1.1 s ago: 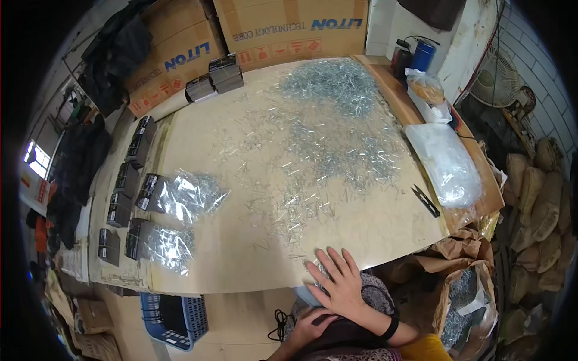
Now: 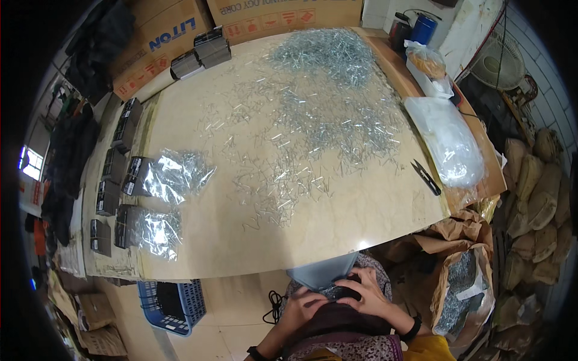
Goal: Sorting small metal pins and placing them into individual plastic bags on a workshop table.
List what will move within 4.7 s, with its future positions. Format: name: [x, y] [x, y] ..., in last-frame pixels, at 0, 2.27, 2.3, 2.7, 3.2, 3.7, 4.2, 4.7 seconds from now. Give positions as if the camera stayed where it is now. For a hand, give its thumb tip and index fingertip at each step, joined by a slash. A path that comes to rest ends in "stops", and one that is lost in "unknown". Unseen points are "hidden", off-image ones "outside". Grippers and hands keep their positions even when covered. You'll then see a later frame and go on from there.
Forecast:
small clear plastic bag: [331, 294] [179, 174] stops
small clear plastic bag: hidden hidden hidden hidden [465, 178] [463, 202] [333, 281] [335, 299]
left hand: [326, 303]/[326, 297] [218, 221]/[204, 201] [226, 229]/[214, 208] [275, 269]/[271, 254] [286, 268]/[284, 256] [298, 268]/[297, 259] [330, 284]/[327, 271] [327, 301]/[322, 304]
right hand: [340, 301]/[338, 284] [462, 176]/[469, 166] [462, 176]/[468, 166] [455, 175]/[461, 165] [466, 182]/[467, 182] [469, 208]/[469, 204] [343, 282]/[339, 280] [341, 291]/[341, 298]

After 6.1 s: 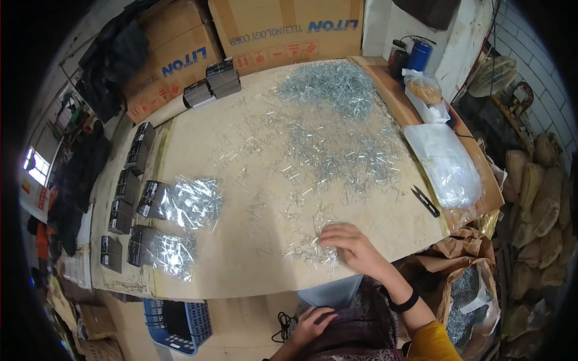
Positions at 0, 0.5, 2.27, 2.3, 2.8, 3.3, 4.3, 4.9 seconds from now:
small clear plastic bag: [329, 313] [328, 313] [326, 317] [326, 317] [328, 315] [339, 316] [339, 311] [330, 297]
left hand: [335, 317]/[333, 313] [333, 317]/[332, 313] [335, 319]/[333, 314] [335, 319]/[333, 314] [336, 317]/[333, 312] [335, 321]/[334, 317] [323, 309]/[324, 302] [329, 299]/[328, 286]
right hand: [342, 248]/[323, 241] [328, 269]/[316, 258] [326, 304]/[322, 288] [327, 307]/[323, 291] [324, 298]/[319, 278] [349, 318]/[345, 311] [347, 305]/[346, 302] [345, 289]/[338, 284]

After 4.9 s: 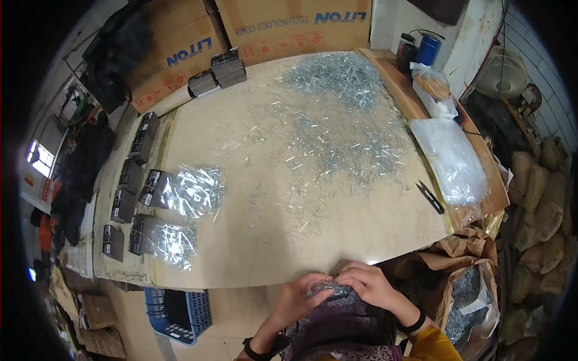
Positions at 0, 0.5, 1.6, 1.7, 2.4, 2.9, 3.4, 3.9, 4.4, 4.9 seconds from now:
small clear plastic bag: [329, 291] [210, 195] stops
small clear plastic bag: hidden hidden [419, 247] [355, 283] [338, 308] [337, 310] [326, 310] stops
left hand: [328, 293]/[327, 280] [223, 207]/[214, 206] [321, 295]/[313, 279] [343, 298]/[327, 271] [332, 308]/[328, 304] [325, 313]/[319, 312] [329, 313]/[327, 307] stops
right hand: [344, 284]/[338, 278] [474, 208]/[474, 198] [433, 242]/[432, 244] [380, 266]/[383, 267] [342, 306]/[341, 301] [346, 312]/[349, 304] [304, 262]/[307, 219] [302, 229]/[295, 216] [360, 231]/[343, 218] [326, 233]/[320, 209]

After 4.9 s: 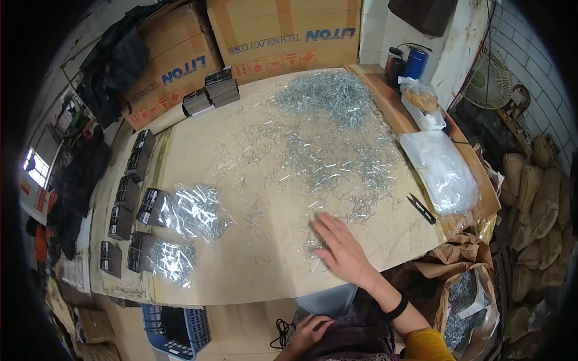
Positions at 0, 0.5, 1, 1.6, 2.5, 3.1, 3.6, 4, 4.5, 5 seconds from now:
small clear plastic bag: [327, 320] [329, 320] [328, 319] [325, 323] [335, 319] [338, 320] [337, 323] [337, 325] [336, 310] [309, 270]
left hand: [332, 323]/[330, 319] [333, 324]/[331, 321] [335, 322]/[333, 318] [335, 326]/[334, 322] [333, 326]/[333, 323] [332, 325]/[332, 321] [334, 326]/[334, 323] [332, 332]/[333, 327] [337, 324]/[337, 299] [315, 280]/[306, 259]
right hand: [323, 247]/[317, 224] [343, 259]/[327, 241] [293, 274]/[292, 249] [316, 309]/[309, 291] [360, 308]/[346, 302] [347, 327]/[337, 317] [342, 329]/[332, 316] [347, 328]/[340, 325] [347, 303]/[343, 294] [357, 224]/[355, 203]

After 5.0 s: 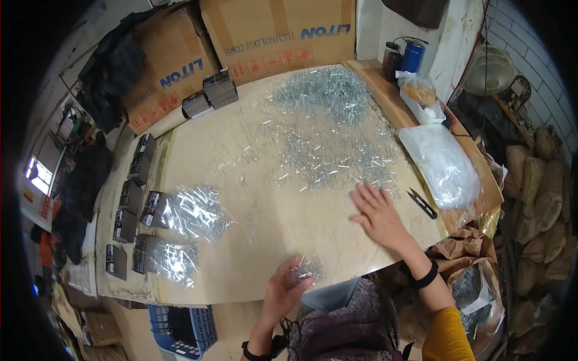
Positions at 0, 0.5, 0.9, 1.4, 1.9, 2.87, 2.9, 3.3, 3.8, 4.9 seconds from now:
small clear plastic bag: [305, 270] [318, 258] [313, 259] [325, 250] [322, 251] hidden hidden hidden hidden hidden
left hand: [311, 280]/[302, 259] [311, 254]/[308, 242] [297, 252]/[299, 242] [262, 251]/[268, 249] [315, 252]/[312, 245] [311, 254]/[312, 246] [310, 253]/[311, 246] [311, 252]/[313, 246] [309, 250]/[309, 242] [316, 267]/[313, 258]
right hand: [353, 223]/[349, 202] [331, 255]/[321, 243] [327, 256]/[328, 250] [330, 258]/[332, 241] [338, 251]/[334, 241] [356, 299]/[353, 292] [353, 300]/[350, 294] [373, 293]/[369, 289] [343, 248]/[336, 232] [349, 248]/[342, 240]

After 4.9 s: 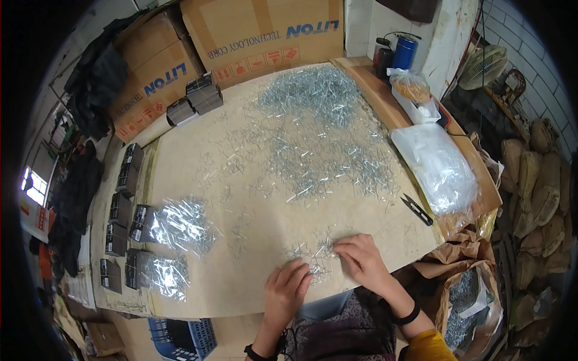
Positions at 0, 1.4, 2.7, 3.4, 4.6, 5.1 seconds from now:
small clear plastic bag: hidden [312, 299] [332, 323] [323, 326] stops
left hand: [311, 277]/[307, 269] [315, 306]/[309, 278] [325, 327]/[318, 323] [326, 328]/[327, 324] [326, 325]/[324, 323] [332, 330]/[330, 328]
right hand: [344, 257]/[337, 249] [319, 327]/[314, 297] [342, 319]/[345, 312] [330, 306]/[326, 289] [337, 300]/[323, 285] [328, 311]/[318, 297]

